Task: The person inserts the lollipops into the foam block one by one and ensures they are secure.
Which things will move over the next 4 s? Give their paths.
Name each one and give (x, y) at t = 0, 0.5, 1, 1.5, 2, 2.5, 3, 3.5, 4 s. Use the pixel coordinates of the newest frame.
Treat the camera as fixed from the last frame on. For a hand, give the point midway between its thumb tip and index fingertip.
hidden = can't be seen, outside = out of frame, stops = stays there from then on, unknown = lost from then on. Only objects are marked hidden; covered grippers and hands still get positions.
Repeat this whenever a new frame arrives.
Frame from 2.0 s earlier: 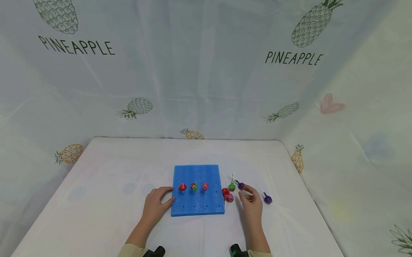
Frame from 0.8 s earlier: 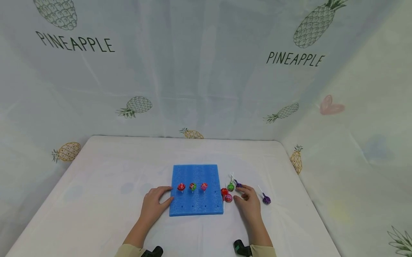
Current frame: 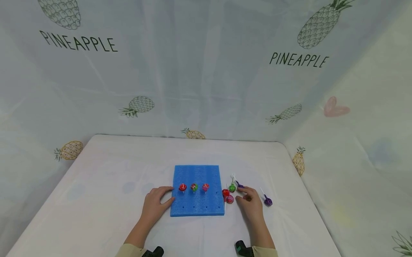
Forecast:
purple lollipop: (241, 186) (240, 188) (243, 188) (243, 188) (245, 188) (243, 187) (232, 189) (227, 191) (225, 191)
right hand: (239, 195) (241, 195) (244, 194) (245, 192) (247, 192) (245, 190) (236, 192) (232, 194) (225, 193)

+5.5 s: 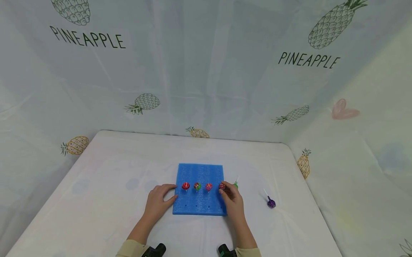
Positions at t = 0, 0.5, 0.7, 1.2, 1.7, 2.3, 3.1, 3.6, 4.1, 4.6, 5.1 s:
right hand: (222, 189) (221, 189) (221, 189) (233, 194) (249, 198) (266, 202) (272, 207) (269, 208) (268, 209) (269, 211) (261, 210)

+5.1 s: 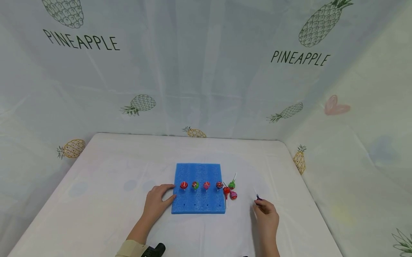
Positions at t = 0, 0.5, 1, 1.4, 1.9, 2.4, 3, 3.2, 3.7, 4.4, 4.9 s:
purple lollipop: (260, 201) (244, 204) (234, 203) (227, 203) (213, 204) (204, 202) (200, 202) (199, 202) (198, 204) (194, 201) (190, 198)
right hand: (258, 207) (240, 208) (232, 206) (224, 205) (212, 206) (203, 205) (199, 205) (199, 205) (197, 207) (191, 203) (188, 201)

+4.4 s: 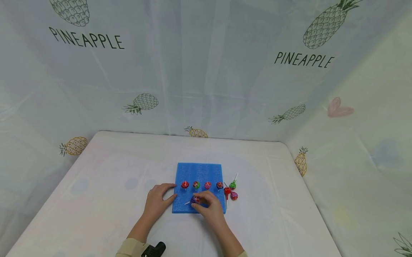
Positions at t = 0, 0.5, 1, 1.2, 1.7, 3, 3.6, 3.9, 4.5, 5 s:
purple lollipop: (195, 201) (191, 197) (186, 198) stops
right hand: (192, 202) (189, 200) (184, 201) (183, 201) (183, 200) (191, 201) (220, 198) (229, 197) (239, 196) (236, 197)

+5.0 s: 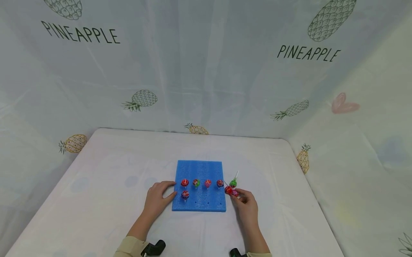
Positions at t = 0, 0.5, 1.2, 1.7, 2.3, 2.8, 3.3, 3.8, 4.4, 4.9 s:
pink lollipop: (235, 193) (236, 193) (237, 193) (237, 196) (235, 201) (227, 200) (216, 199) (209, 200) (205, 200) (201, 197)
right hand: (236, 196) (237, 196) (240, 196) (239, 196) (236, 200) (227, 202) (214, 203) (207, 204) (202, 204) (198, 202)

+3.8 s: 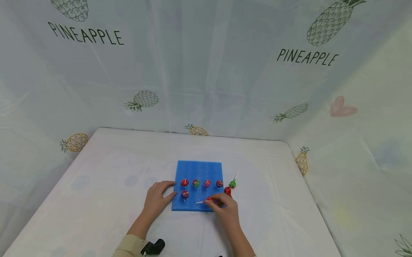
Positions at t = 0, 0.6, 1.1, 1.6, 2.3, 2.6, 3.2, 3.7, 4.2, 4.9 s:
pink lollipop: (209, 200) (205, 200) (201, 197) (197, 196) stops
right hand: (206, 203) (202, 204) (198, 201) (194, 199) (192, 198) (192, 198) (194, 198) (210, 198) (229, 193) (231, 190)

